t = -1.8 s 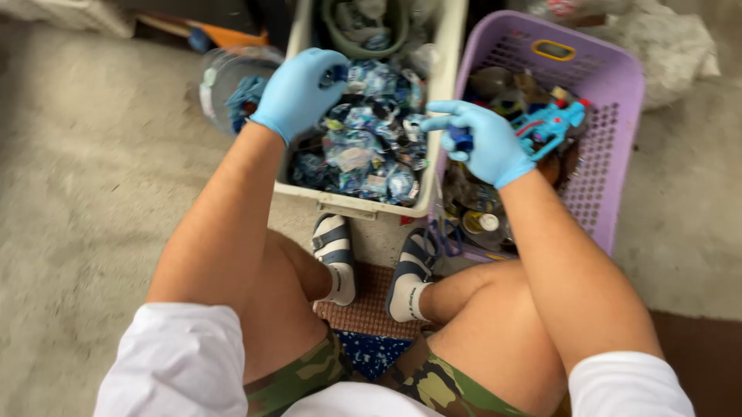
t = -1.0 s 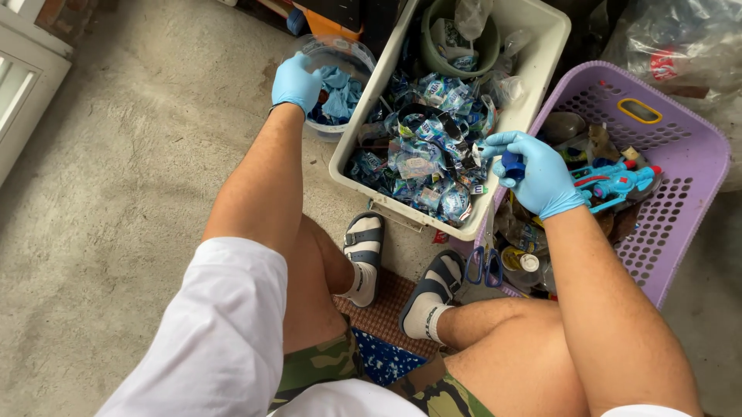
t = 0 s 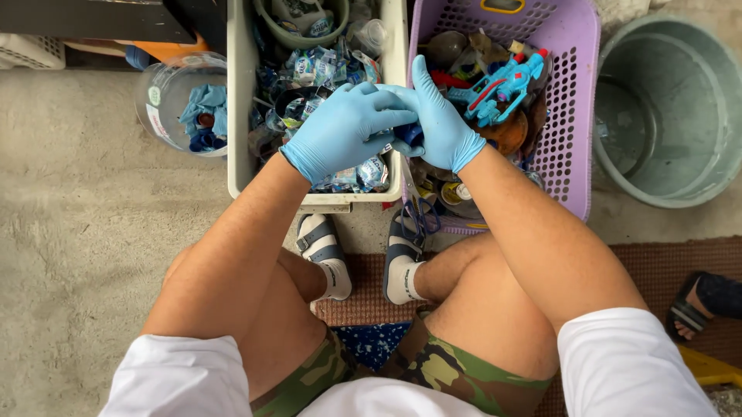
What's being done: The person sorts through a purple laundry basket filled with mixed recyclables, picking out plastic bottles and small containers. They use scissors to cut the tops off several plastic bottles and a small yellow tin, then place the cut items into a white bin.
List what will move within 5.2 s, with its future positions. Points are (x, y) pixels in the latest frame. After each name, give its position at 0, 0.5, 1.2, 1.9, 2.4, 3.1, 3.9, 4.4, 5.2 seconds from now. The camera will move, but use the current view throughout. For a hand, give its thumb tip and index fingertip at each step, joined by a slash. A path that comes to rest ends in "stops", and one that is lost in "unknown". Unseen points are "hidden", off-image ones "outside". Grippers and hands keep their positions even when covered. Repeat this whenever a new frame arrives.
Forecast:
dark blue bottle cap: (406, 132) (398, 147) (178, 91) hidden hidden hidden hidden hidden hidden
dark blue bottle cap: (416, 138) (411, 153) (410, 130) (387, 123) (401, 133) (197, 101) hidden hidden hidden
left hand: (394, 140)/(416, 121) (394, 155)/(407, 136) (184, 94)/(182, 100) (318, 101)/(314, 77) (409, 140)/(412, 122) (188, 110)/(199, 90) (346, 102)/(346, 90) (439, 136)/(443, 129) (421, 76)/(422, 77)
right hand: (422, 57)/(359, 88) (400, 78)/(373, 138) (384, 97)/(379, 126) (381, 77)/(356, 106) (413, 75)/(377, 106) (378, 148)/(377, 139) (469, 123)/(466, 117) (517, 139)/(513, 142) (477, 118)/(475, 113)

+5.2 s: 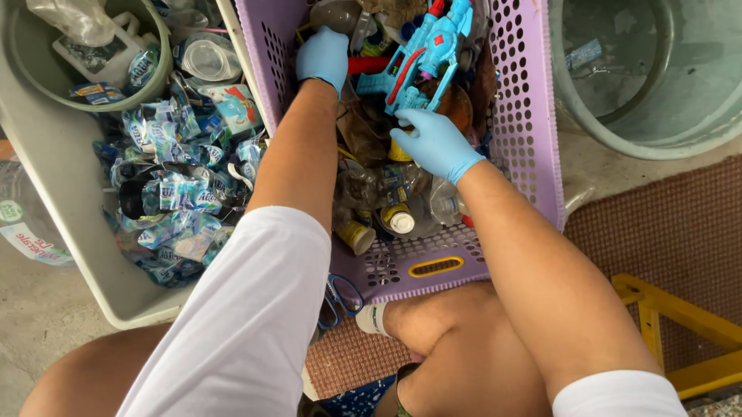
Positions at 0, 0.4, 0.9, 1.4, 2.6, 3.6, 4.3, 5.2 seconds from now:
handful of dark blue bottle caps: hidden hidden hidden hidden (407, 97) (419, 120) (418, 124) (418, 96)
left hand: (331, 56)/(334, 55) (329, 56)/(334, 53) (332, 63)/(328, 56) (314, 89)/(333, 71) (421, 107)/(433, 99) (321, 120)/(324, 119) (320, 132)/(320, 142) (399, 56)/(389, 31)
right hand: (392, 130)/(395, 113) (396, 131)/(397, 115) (396, 130)/(395, 113) (393, 132)/(397, 114) (429, 55)/(391, 60) (413, 83)/(410, 112) (412, 94)/(407, 118) (434, 53)/(404, 77)

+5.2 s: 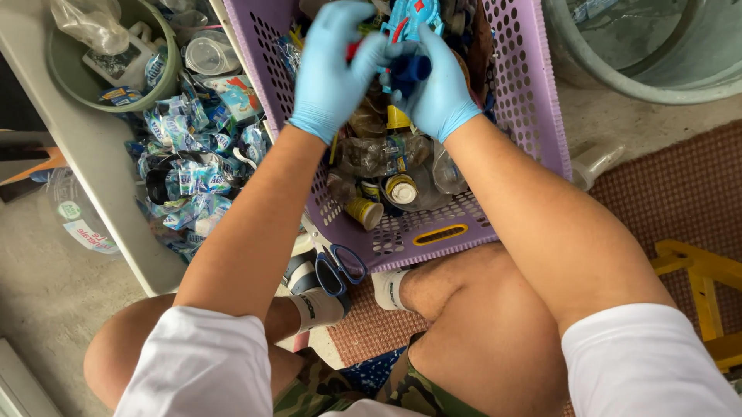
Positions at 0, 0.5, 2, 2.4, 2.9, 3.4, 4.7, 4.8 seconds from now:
handful of dark blue bottle caps: (409, 71) (417, 76) (410, 74) (409, 79) (410, 82) (412, 84) (388, 96) (390, 99)
left hand: (381, 32)/(371, 8) (328, 148)/(331, 160) (363, 182)/(360, 195) (356, 174)/(386, 154) (378, 175)/(400, 163) (377, 167)/(390, 169) (389, 110)/(394, 83) (397, 107)/(389, 84)
right hand: (420, 24)/(393, 53) (425, 31)/(400, 60) (413, 35)/(394, 60) (410, 41)/(394, 67) (407, 48)/(391, 70) (410, 47)/(394, 71) (387, 47)/(365, 54) (380, 46)/(364, 52)

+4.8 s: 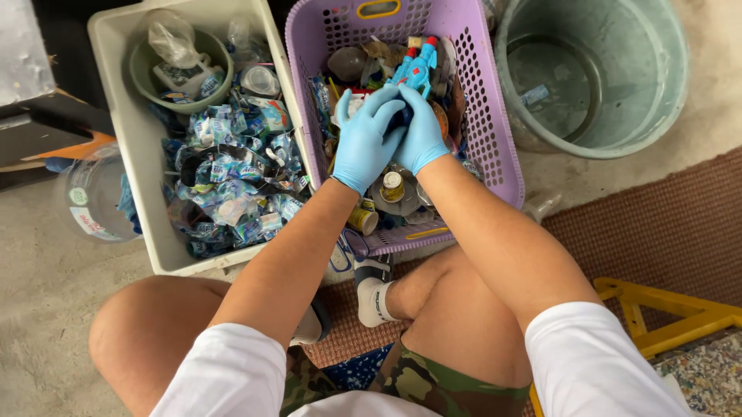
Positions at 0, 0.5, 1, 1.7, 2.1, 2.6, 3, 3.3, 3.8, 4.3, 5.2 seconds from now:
handful of dark blue bottle caps: (400, 117) (400, 131) (368, 136) (234, 112) (232, 117) (248, 126) (260, 127) (270, 123) (260, 119) (256, 127) (266, 151)
dark blue bottle cap: hidden hidden (360, 125) (77, 211) hidden hidden hidden hidden hidden hidden hidden
dark blue bottle cap: hidden hidden hidden hidden hidden (258, 134) (262, 140) (192, 137) (53, 206) hidden hidden
left hand: (404, 123)/(402, 105) (408, 142)/(408, 121) (367, 157)/(372, 141) (75, 220)/(74, 199) (85, 194)/(84, 177) (237, 158)/(205, 125) (268, 153)/(258, 135) (202, 140)/(187, 130) (64, 199)/(63, 195) (69, 194)/(67, 192) (239, 153)/(227, 123)
right hand: (398, 80)/(385, 85) (388, 89)/(387, 104) (359, 108)/(355, 120) (212, 85)/(212, 93) (207, 90)/(211, 100) (229, 90)/(235, 103) (248, 96)/(251, 108) (255, 88)/(252, 101) (241, 94)/(247, 98) (236, 101)/(244, 109) (238, 126)/(240, 127)

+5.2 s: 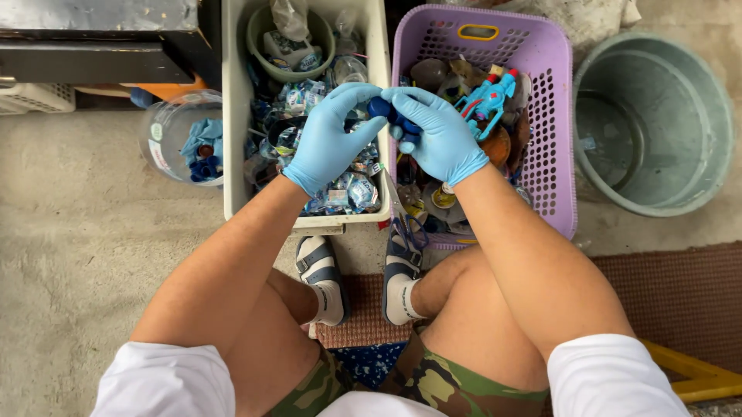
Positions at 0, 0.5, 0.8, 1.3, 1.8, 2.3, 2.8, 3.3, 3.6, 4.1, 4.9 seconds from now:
handful of dark blue bottle caps: (402, 120) (407, 113) (395, 111) (384, 113) (388, 119) (394, 115) (402, 109) (388, 113) (383, 114) (393, 129) (399, 126)
dark blue bottle cap: (379, 108) (267, 69) (180, 113) hidden hidden hidden hidden hidden hidden hidden hidden
dark blue bottle cap: hidden hidden hidden hidden hidden (365, 94) (197, 111) hidden hidden hidden hidden
left hand: (382, 116)/(385, 87) (275, 78)/(265, 52) (186, 116)/(192, 112) (174, 105)/(173, 104) (380, 129)/(372, 79) (374, 109)/(373, 78) (202, 120)/(201, 120) (196, 104)/(188, 88) (324, 106)/(317, 71) (375, 124)/(372, 97) (170, 130)/(154, 125)
right hand: (390, 92)/(385, 95) (400, 89)/(390, 86) (385, 88)/(378, 87) (376, 90)/(365, 90) (379, 97)/(370, 95) (391, 93)/(390, 93) (395, 90)/(398, 90) (382, 95)/(376, 101) (379, 92)/(381, 100) (379, 95)/(368, 111) (383, 96)/(376, 106)

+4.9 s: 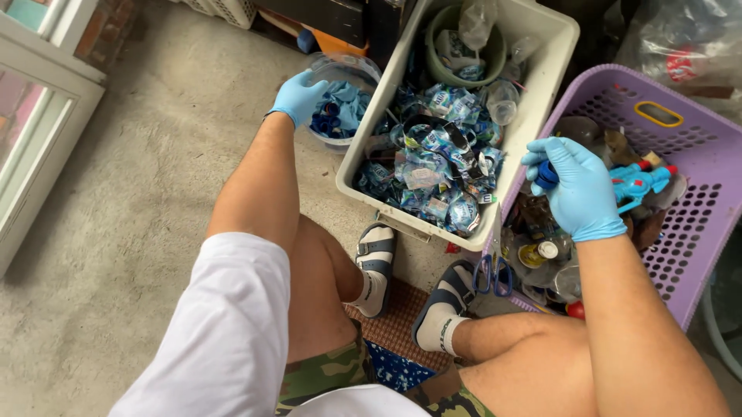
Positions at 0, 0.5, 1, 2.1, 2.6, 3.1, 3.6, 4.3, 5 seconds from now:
handful of dark blue bottle caps: (546, 175) (543, 168) (533, 179) (538, 178) (534, 175) (529, 178) (530, 182) (526, 179) (521, 183)
dark blue bottle cap: hidden (551, 163) (529, 174) (343, 83) hidden hidden hidden hidden hidden
left hand: (325, 82)/(312, 71) (436, 79)/(440, 63) (540, 190)/(562, 172) (347, 89)/(351, 79) (358, 79)/(356, 77) (525, 198)/(540, 166) (531, 181)/(539, 171) (316, 93)/(317, 97) (494, 135)/(503, 129)
right hand: (546, 140)/(533, 146) (573, 124)/(525, 143) (573, 135)/(526, 152) (545, 137)/(521, 153) (544, 135)/(520, 150) (565, 132)/(524, 144) (565, 126)/(532, 157) (532, 141)/(508, 160) (536, 139)/(498, 154)

